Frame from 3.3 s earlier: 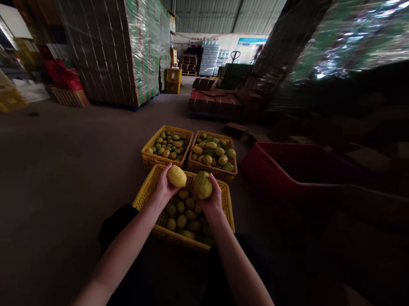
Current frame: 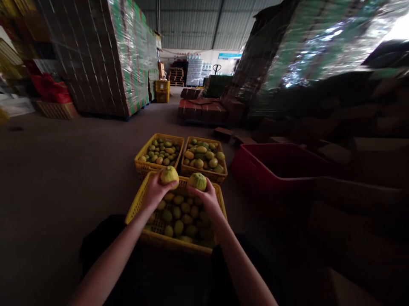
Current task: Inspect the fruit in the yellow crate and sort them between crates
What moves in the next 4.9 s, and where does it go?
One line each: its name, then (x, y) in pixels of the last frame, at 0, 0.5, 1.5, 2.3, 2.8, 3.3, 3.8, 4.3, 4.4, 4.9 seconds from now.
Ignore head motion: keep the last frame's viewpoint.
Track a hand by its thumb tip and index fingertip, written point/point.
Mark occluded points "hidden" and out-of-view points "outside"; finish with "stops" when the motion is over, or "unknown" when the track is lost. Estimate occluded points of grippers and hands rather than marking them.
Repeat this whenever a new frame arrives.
small yellow papaya: (169, 176) (177, 183) (172, 186) (176, 184) (177, 191) (177, 191) (177, 191) (172, 188) (172, 185) (170, 183)
large yellow-green papaya: (197, 182) (195, 184) (197, 189) (198, 189) (195, 194) (196, 195) (195, 194) (188, 189) (189, 188) (196, 187)
left hand: (176, 182)/(169, 172) (183, 193)/(175, 175) (169, 174)/(177, 176) (171, 171)/(175, 177) (172, 177)/(180, 184) (172, 176)/(180, 183) (172, 177)/(178, 183) (165, 172)/(171, 176) (164, 172)/(170, 175) (161, 174)/(169, 172)
right hand: (189, 188)/(196, 178) (187, 194)/(198, 177) (202, 183)/(197, 182) (209, 180)/(203, 183) (206, 186)/(193, 186) (206, 188)/(194, 186) (205, 183)/(193, 186) (190, 180)/(189, 179) (188, 181)/(188, 178) (200, 176)/(198, 178)

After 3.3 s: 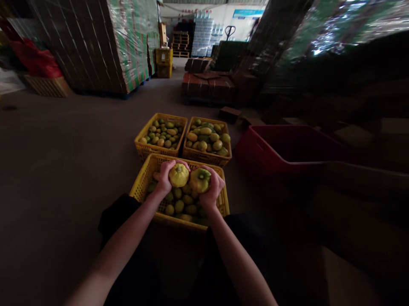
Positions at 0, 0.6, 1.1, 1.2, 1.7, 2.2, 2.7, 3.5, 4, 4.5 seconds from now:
small yellow papaya: (179, 175) (179, 175) (174, 171) (174, 169) (172, 165) (170, 160) (181, 161) (177, 158) (176, 164) (175, 167)
large yellow-green papaya: (200, 180) (198, 179) (190, 172) (192, 172) (199, 171) (201, 166) (205, 159) (199, 160) (193, 166) (197, 166)
left hand: (174, 159)/(182, 167) (174, 160)/(180, 167) (166, 154)/(173, 159) (165, 154)/(171, 158) (162, 157)/(171, 154) (163, 158)/(177, 158) (182, 167)/(172, 150) (169, 155)/(168, 148) (172, 156)/(175, 152) (166, 158)/(173, 157)
right hand: (211, 172)/(198, 170) (210, 167)/(197, 170) (193, 164)/(192, 162) (191, 164)/(191, 161) (205, 160)/(202, 161) (208, 158)/(201, 161) (197, 170)/(210, 151) (202, 169)/(207, 157) (192, 168)/(194, 162) (202, 159)/(200, 161)

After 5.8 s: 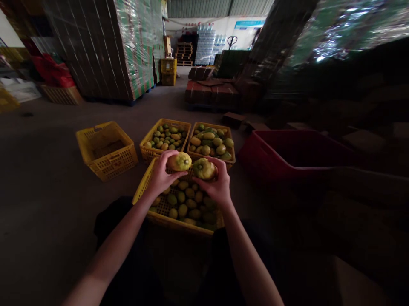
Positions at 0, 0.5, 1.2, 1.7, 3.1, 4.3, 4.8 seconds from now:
small yellow papaya: (179, 163) (183, 164) (177, 167) (169, 168) (183, 173) (175, 169) (170, 171)
large yellow-green papaya: (204, 168) (206, 168) (208, 170) (202, 178) hidden (202, 178) (207, 183)
right hand: (194, 178)/(208, 161) (195, 177)/(212, 161) (216, 163)/(208, 163) (208, 168)/(205, 172) unknown

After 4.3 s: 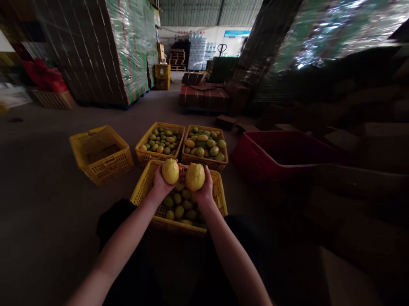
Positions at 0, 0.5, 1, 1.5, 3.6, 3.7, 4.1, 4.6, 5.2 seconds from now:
small yellow papaya: (170, 171) (166, 173) (169, 203) (152, 204) stops
large yellow-green papaya: (195, 177) (203, 184) (221, 190) (229, 194) (222, 146) stops
left hand: (166, 161)/(175, 159) (164, 163)/(174, 164) (181, 197)/(177, 199) (161, 146)/(160, 151) (146, 192)/(150, 188) (148, 191)/(151, 187) (153, 186)/(152, 184) (141, 190)/(141, 188) (149, 204)/(150, 204)
right hand: (203, 165)/(193, 164) (204, 169)/(196, 166) (218, 172)/(212, 173) (223, 178)/(219, 179) (225, 154)/(227, 149) (225, 154)/(227, 148) (215, 164)/(215, 157) (191, 196)/(191, 196) (239, 158)/(222, 161)

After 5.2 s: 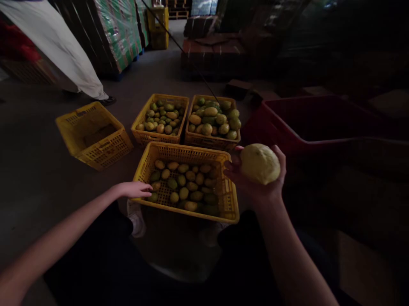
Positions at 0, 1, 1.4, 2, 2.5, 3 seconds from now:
mottled yellow-green papaya: (259, 164) (258, 176) (235, 183) (220, 183) (219, 186) (232, 186)
small pale green papaya: (174, 197) (178, 173) (181, 159) (173, 165) (181, 167) (186, 161)
right hand: (270, 143)/(243, 147) (271, 166)/(262, 165) (243, 166)/(235, 168) (233, 164)/(218, 162) (232, 166)/(220, 168) (240, 172)/(235, 168)

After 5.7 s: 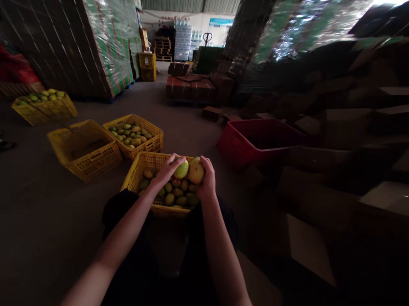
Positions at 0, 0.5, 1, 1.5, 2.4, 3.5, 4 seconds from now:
small pale green papaya: (181, 168) (169, 160) (172, 163) (174, 163) (167, 159) (173, 165) (170, 163)
left hand: (186, 157)/(183, 162) (163, 151)/(169, 151) (170, 153)/(171, 153) (172, 151)/(172, 153) (162, 154)/(166, 149) (168, 152)/(176, 155) (163, 154)/(165, 156)

